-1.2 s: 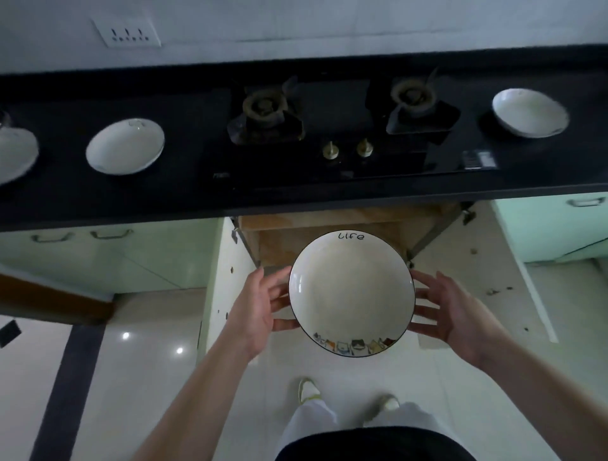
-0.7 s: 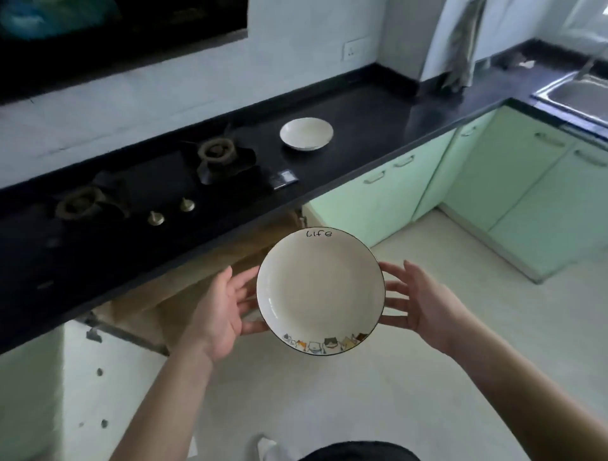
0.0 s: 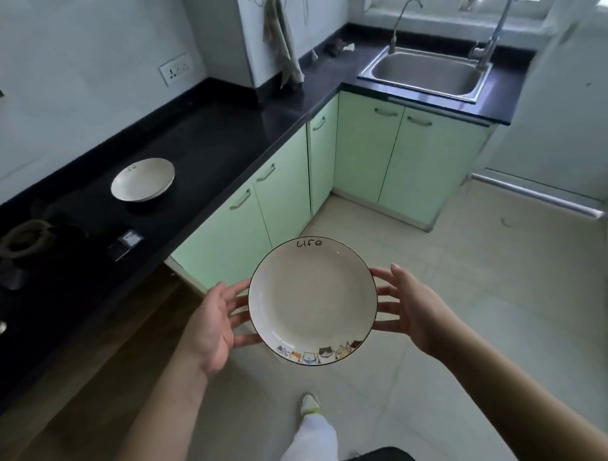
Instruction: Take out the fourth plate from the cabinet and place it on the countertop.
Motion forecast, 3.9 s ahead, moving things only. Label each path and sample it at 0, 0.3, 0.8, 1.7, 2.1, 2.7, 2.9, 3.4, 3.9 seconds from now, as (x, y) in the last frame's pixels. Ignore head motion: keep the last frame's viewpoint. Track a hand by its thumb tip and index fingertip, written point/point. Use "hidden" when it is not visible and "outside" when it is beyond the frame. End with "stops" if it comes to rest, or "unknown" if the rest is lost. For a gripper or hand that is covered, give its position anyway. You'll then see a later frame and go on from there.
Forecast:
white plate with cartoon cats: (313, 300) (323, 247) (354, 187) (258, 135) (233, 131) (223, 126) (221, 124) (218, 122) (216, 121)
left hand: (223, 281)/(256, 279) (251, 226)/(276, 228) (295, 167)/(314, 174) (203, 141)/(221, 145) (185, 140)/(202, 145) (186, 134)/(197, 140) (186, 132)/(196, 138) (184, 131)/(194, 137) (194, 131)/(198, 129)
right hand: (390, 265)/(365, 270) (394, 220)/(371, 226) (417, 165)/(395, 172) (289, 103)/(278, 115) (259, 100)/(250, 110) (237, 104)/(235, 115) (234, 104)/(232, 114) (229, 101)/(227, 110) (233, 103)/(232, 115)

